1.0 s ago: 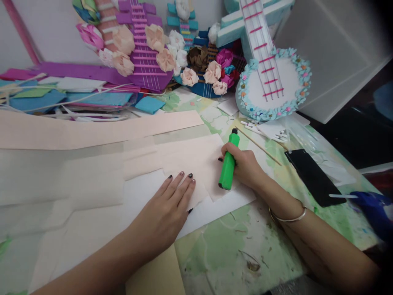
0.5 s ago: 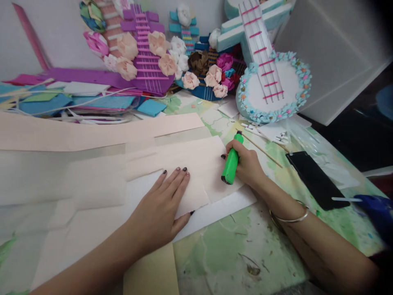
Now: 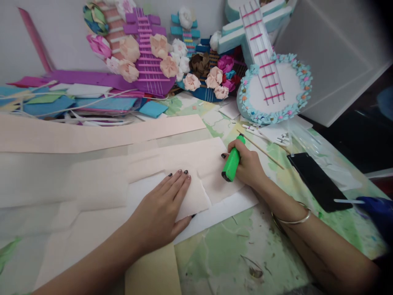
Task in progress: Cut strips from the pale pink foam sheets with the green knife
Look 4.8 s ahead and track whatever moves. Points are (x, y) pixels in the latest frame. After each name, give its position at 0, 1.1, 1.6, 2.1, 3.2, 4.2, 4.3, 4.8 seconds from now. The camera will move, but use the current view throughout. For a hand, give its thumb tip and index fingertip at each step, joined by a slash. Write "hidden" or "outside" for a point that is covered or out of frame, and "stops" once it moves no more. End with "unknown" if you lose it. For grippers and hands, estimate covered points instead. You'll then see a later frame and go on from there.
green utility knife: (233, 160) (230, 160) (229, 159) (229, 159) (231, 160) (238, 167) stops
large notched pale pink foam sheet: (118, 179) (116, 177) (114, 181) (114, 183) (118, 186) (125, 184) stops
long pale pink foam strip: (95, 138) (95, 138) (95, 138) (95, 138) (94, 146) (98, 145) stops
pale yellow rectangular card: (152, 273) (152, 273) (163, 286) (155, 256) stops
left hand: (188, 212)/(192, 180) (191, 207)/(188, 175) (185, 231)/(199, 211) (185, 276)/(202, 244) (168, 137)/(168, 138) (176, 145)/(175, 138) (176, 145)/(175, 139) (179, 141)/(176, 134)
right hand: (225, 157)/(229, 154) (228, 161)/(225, 155) (226, 160)/(226, 154) (227, 161)/(224, 154) (229, 163)/(227, 155) (236, 172)/(232, 161) (238, 174)/(232, 164) (241, 173)/(233, 162)

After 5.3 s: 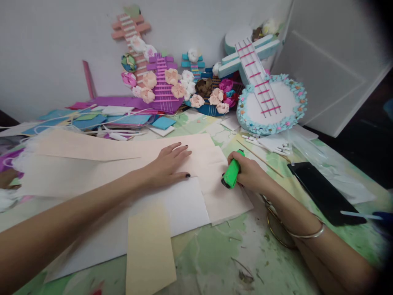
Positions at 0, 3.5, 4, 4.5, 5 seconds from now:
large notched pale pink foam sheet: (128, 168) (130, 181) (131, 178) stops
long pale pink foam strip: (119, 149) (119, 149) (108, 146) (111, 139) (109, 141)
pale yellow rectangular card: (150, 248) (219, 192) stops
left hand: (188, 175)/(190, 153) (193, 231)/(220, 219) (163, 137)/(157, 134) (165, 134)/(160, 138) (160, 134)/(158, 137)
right hand: (239, 178)/(230, 167) (225, 181)/(221, 167) (226, 180)/(221, 167) stops

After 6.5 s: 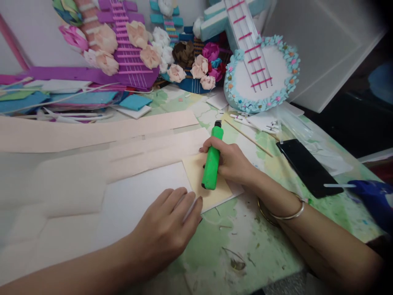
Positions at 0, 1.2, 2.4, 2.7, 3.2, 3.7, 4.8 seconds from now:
green utility knife: (212, 157) (214, 157) (213, 157) (213, 157) (213, 157) (208, 174) (275, 123)
pale yellow rectangular card: (203, 180) (203, 180) (203, 181) (203, 181) (203, 182) (201, 181) (216, 179)
left hand: (197, 213)/(202, 203) (193, 222)/(210, 213) (192, 227)/(208, 215) (194, 223)/(208, 215) (197, 217)/(210, 204) (200, 217)/(210, 208) (211, 198)/(207, 184)
right hand: (209, 166)/(202, 152) (210, 166)/(204, 152) (214, 164)/(206, 154) (217, 165)/(206, 155) (216, 165)/(203, 154) (206, 183)/(195, 172) (257, 111)/(242, 116)

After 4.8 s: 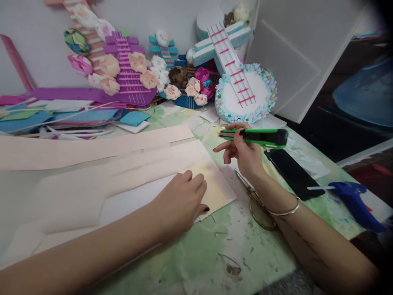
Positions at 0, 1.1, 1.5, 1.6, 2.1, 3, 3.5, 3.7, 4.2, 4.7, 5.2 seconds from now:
green utility knife: (255, 136) (247, 147) (244, 155) (244, 157) (242, 157) (241, 158) (241, 158) (244, 158) (243, 160) (245, 163) (246, 163)
pale yellow rectangular card: (211, 188) (213, 190) (212, 196) stops
left hand: (207, 206)/(202, 193) (211, 205)/(209, 182) stops
right hand: (239, 127)/(229, 130) (212, 152)/(213, 149) (213, 159)/(213, 154) (212, 159)/(212, 154) (209, 158)/(211, 155) (208, 160)/(211, 159) (208, 161)/(211, 160) (210, 161)/(213, 160) (210, 162)/(214, 162) (211, 163)/(214, 162) (213, 165)/(215, 163)

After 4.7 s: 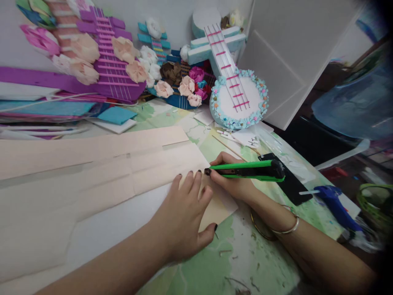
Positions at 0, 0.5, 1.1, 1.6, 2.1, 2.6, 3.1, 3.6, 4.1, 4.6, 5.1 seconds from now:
green utility knife: (248, 170) (249, 171) (253, 171) (254, 173) (251, 174) (252, 174) (252, 174) stops
right hand: (211, 170)/(214, 169) (213, 172)/(215, 171) (214, 173)/(218, 172) (214, 172)/(218, 170) (213, 174)/(216, 171) (214, 175)/(217, 173) (214, 175)/(217, 173) (214, 177)/(219, 176) (215, 174)/(218, 172) (214, 175)/(217, 173) (215, 176)/(220, 176)

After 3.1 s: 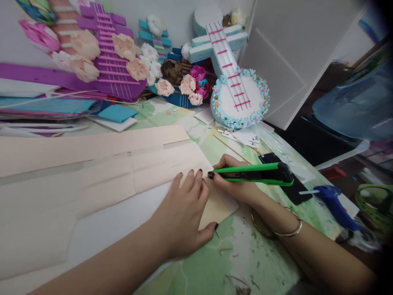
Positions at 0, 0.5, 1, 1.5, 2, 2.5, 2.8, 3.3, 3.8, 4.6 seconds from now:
green utility knife: (253, 174) (254, 174) (255, 174) (254, 175) (256, 175) (257, 175) (257, 175) (258, 174) (257, 172) (261, 190)
right hand: (215, 175)/(218, 173) (215, 176)/(220, 175) (216, 173)/(219, 172) (215, 174)/(218, 173) (216, 176)/(221, 175) (216, 176)/(222, 176) (216, 176)/(222, 176) (216, 175)/(222, 175) (217, 175)/(223, 174) (225, 184)/(222, 176)

